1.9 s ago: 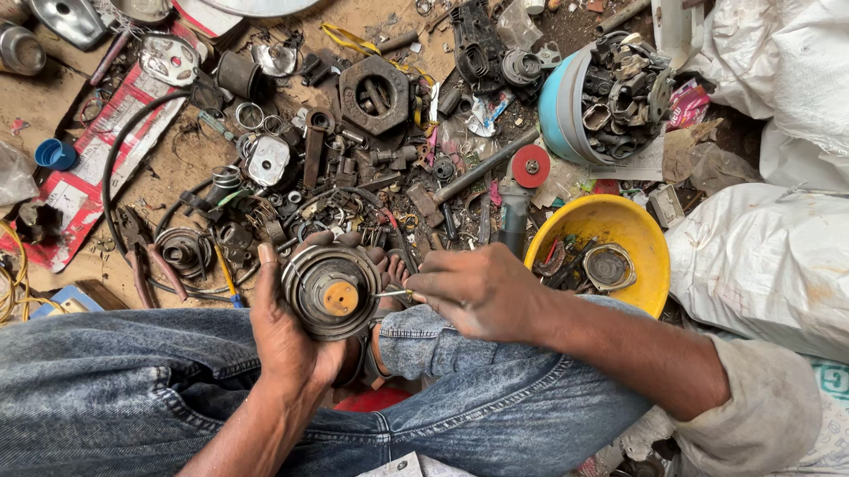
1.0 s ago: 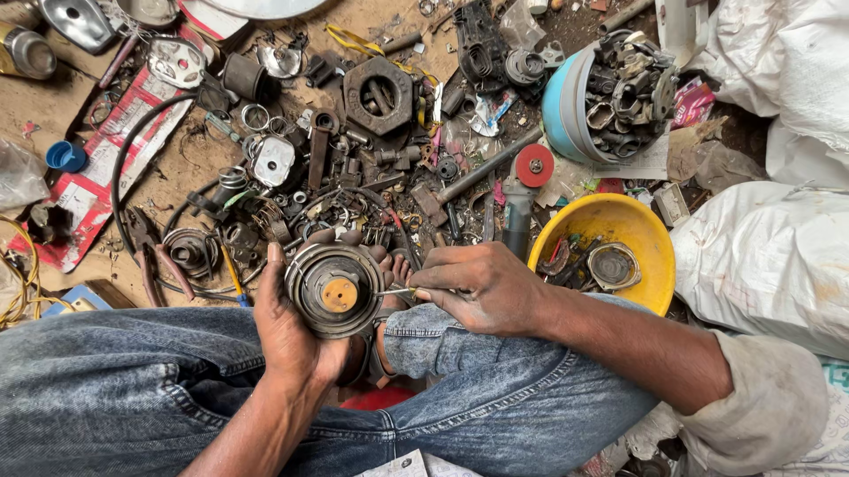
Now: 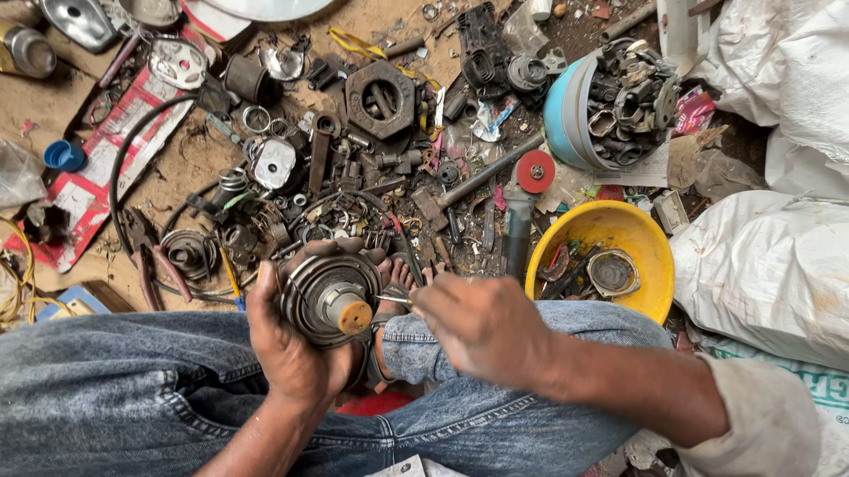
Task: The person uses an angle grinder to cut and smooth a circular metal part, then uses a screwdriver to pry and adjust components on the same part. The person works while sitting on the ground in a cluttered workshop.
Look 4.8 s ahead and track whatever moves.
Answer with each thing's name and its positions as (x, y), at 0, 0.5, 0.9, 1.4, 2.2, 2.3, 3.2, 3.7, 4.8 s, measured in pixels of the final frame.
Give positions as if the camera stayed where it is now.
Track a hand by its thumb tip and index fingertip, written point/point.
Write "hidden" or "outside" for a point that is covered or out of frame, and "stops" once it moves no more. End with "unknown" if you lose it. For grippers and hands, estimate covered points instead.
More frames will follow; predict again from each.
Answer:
round metal pulley with rusty shaft: (332, 299) (337, 298) (351, 298) (358, 288) (364, 295) (361, 296) (378, 305) (367, 298) (349, 301)
small yellow-handled screwdriver: (414, 303) (421, 295) (414, 295) (416, 300) (404, 317) (404, 319) (409, 328) (405, 322) (399, 336)
left hand: (259, 264)/(332, 243) (261, 260)/(342, 234) (291, 248)/(371, 234) (298, 254)/(370, 223) (297, 253)/(385, 244) (294, 256)/(385, 245) (317, 256)/(400, 262) (297, 256)/(391, 249) (260, 281)/(358, 245)
right hand: (427, 316)/(419, 302) (439, 306)/(429, 288) (438, 305)/(417, 287) (446, 305)/(425, 287) (421, 327)/(425, 312) (418, 328)/(422, 312) (424, 336)/(430, 318) (422, 328)/(413, 307) (415, 355)/(412, 336)

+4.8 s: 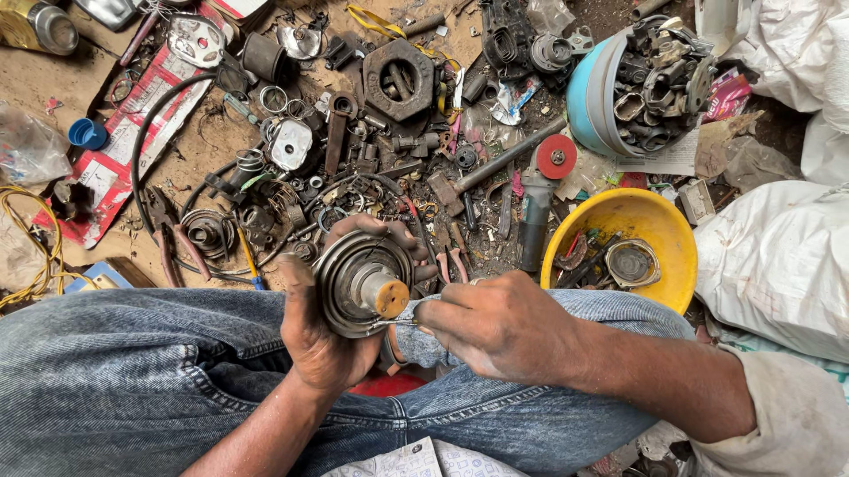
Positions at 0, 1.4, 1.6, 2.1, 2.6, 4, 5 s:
round metal pulley with rusty shaft: (365, 284) (365, 277) (368, 280) (340, 267) (288, 245) (367, 269) (372, 279)
small yellow-handled screwdriver: (414, 321) (409, 314) (413, 317) (422, 308) hidden (485, 243) (485, 243)
dark-handled screwdriver: hidden hidden hidden hidden hidden (465, 318) (421, 318)
left hand: (277, 261)/(374, 228) (299, 260)/(362, 224) (293, 255)/(368, 221) (265, 237)/(336, 209) (204, 217)/(282, 187) (291, 236)/(373, 212) (324, 260)/(376, 224)
right hand: (430, 340)/(427, 321) (424, 329)/(430, 321) (427, 327)/(435, 319) (433, 317)/(431, 304) (498, 167)/(493, 161) (502, 342)/(465, 304) (460, 346)/(412, 309)

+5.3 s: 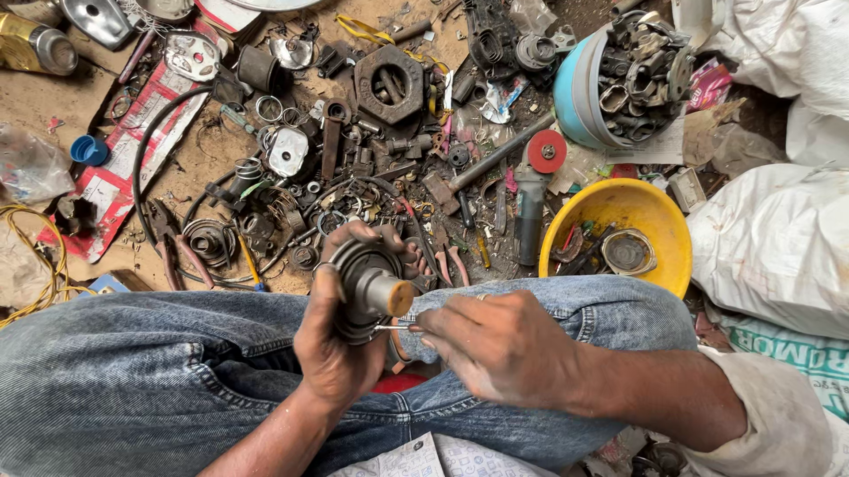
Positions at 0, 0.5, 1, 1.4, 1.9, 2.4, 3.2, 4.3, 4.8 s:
round metal pulley with rusty shaft: (366, 291) (357, 287) (357, 287) (358, 287) (367, 291) (381, 295) (387, 297) (375, 293) (376, 291)
left hand: (319, 271)/(370, 237) (296, 262)/(351, 232) (298, 263)/(345, 229) (301, 269)/(348, 228) (318, 263)/(364, 232) (333, 251)/(391, 236) (347, 260)/(397, 238) (329, 259)/(375, 232) (331, 258)/(373, 234)
right hand: (434, 346)/(421, 323) (437, 344)/(426, 323) (441, 340)/(433, 324) (439, 342)/(428, 320) (437, 341)/(429, 326) (445, 339)/(434, 329) (456, 342)/(438, 326) (443, 346)/(428, 326) (454, 347)/(430, 324)

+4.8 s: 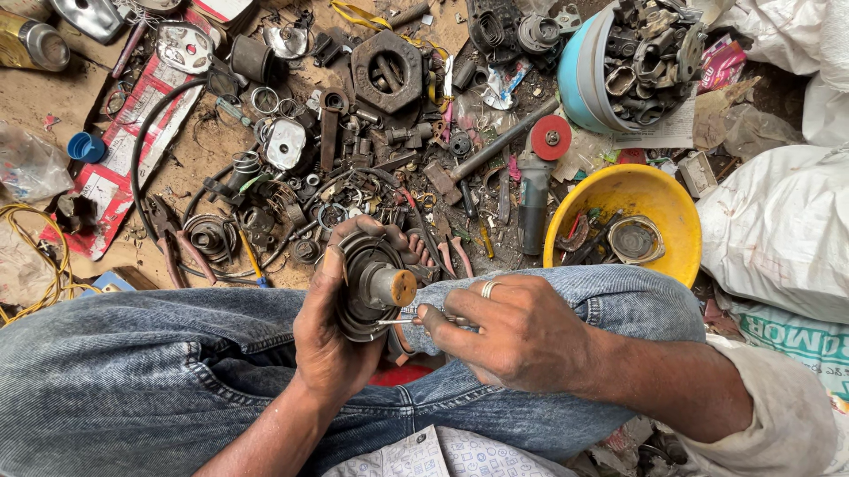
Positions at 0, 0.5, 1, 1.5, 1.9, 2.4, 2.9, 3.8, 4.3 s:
round metal pulley with rusty shaft: (373, 285) (368, 283) (372, 288) (376, 278) (367, 268) (363, 271) (372, 275) (376, 277) (379, 278)
dark-handled screwdriver: (427, 319) (424, 317) (423, 319) (428, 307) (425, 305) (423, 303) (427, 305) stops
left hand: (326, 251)/(370, 227) (317, 249)/(367, 225) (331, 254)/(374, 230) (320, 244)/(377, 220) (299, 234)/(368, 212) (297, 238)/(364, 209) (320, 242)/(377, 219) (333, 231)/(394, 218) (338, 234)/(390, 222)
right hand: (453, 341)/(428, 317) (445, 337)/(420, 315) (433, 332)/(425, 319) (432, 321)/(428, 310) (432, 320)/(425, 308) (441, 317)/(418, 301) (450, 326)/(424, 305) (457, 328)/(432, 302) (441, 325)/(427, 309)

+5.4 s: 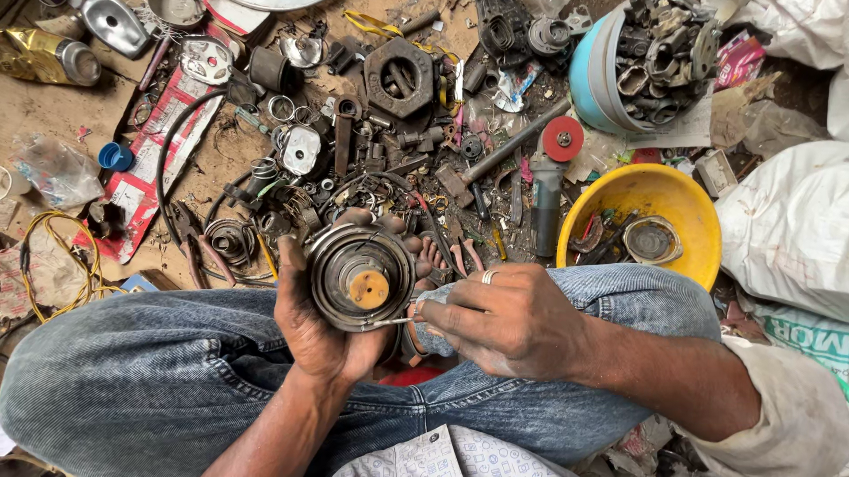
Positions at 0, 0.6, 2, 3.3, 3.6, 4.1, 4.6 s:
round metal pulley with rusty shaft: (362, 278) (366, 282) (361, 280) (419, 293) (397, 280) (400, 283) (381, 278)
dark-handled screwdriver: (421, 318) (419, 318) (424, 317) (455, 306) (459, 299) (436, 309) (433, 162)
left hand: (278, 243)/(363, 215) (300, 249)/(368, 225) (303, 258)/(361, 217) (369, 243)/(432, 240) (329, 232)/(406, 226) (343, 234)/(408, 235) (311, 249)/(386, 228)
right hand: (442, 333)/(425, 311) (440, 342)/(421, 312) (430, 335)/(424, 311) (444, 325)/(471, 310) (459, 317)/(493, 293) (448, 318)/(443, 298) (431, 177)/(431, 157)

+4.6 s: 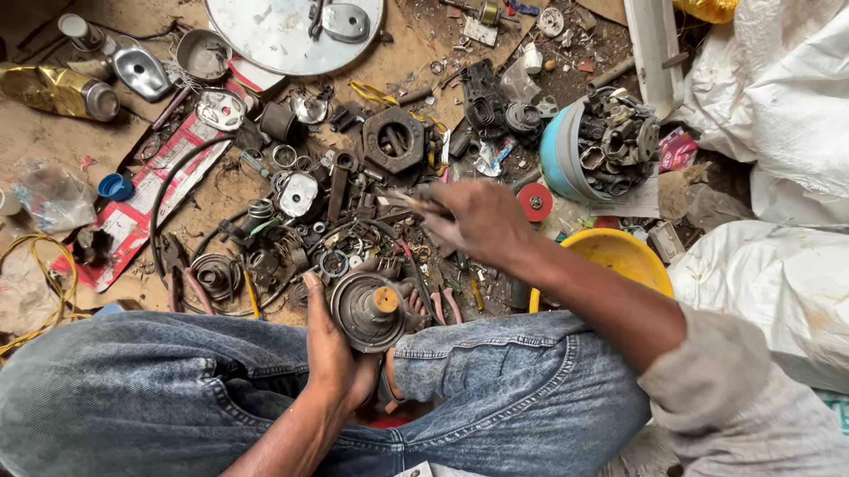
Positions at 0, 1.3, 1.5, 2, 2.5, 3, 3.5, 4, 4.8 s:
round metal pulley with rusty shaft: (369, 310) (373, 311) (376, 314) (380, 315) (380, 316) (377, 317) (383, 319) (388, 318) (385, 309)
dark-handled screwdriver: (424, 205) (433, 287) (436, 292) (442, 291) (442, 290) (442, 285) (439, 296) (446, 291) (432, 289)
left hand: (305, 279)/(376, 263) (316, 271)/(386, 258) (324, 268)/(387, 263) (329, 264)/(394, 266) (328, 265)/(398, 260) (333, 274)/(398, 259) (345, 273)/(406, 263) (356, 267)/(413, 270) (343, 259)/(405, 266)
right hand: (422, 219)/(423, 201) (444, 305)/(431, 280) (444, 303)/(435, 285) (452, 303)/(435, 282) (455, 303)/(445, 286) (454, 300)/(440, 274) (445, 305)/(437, 291) (450, 300)/(435, 287) (434, 294)/(440, 302)

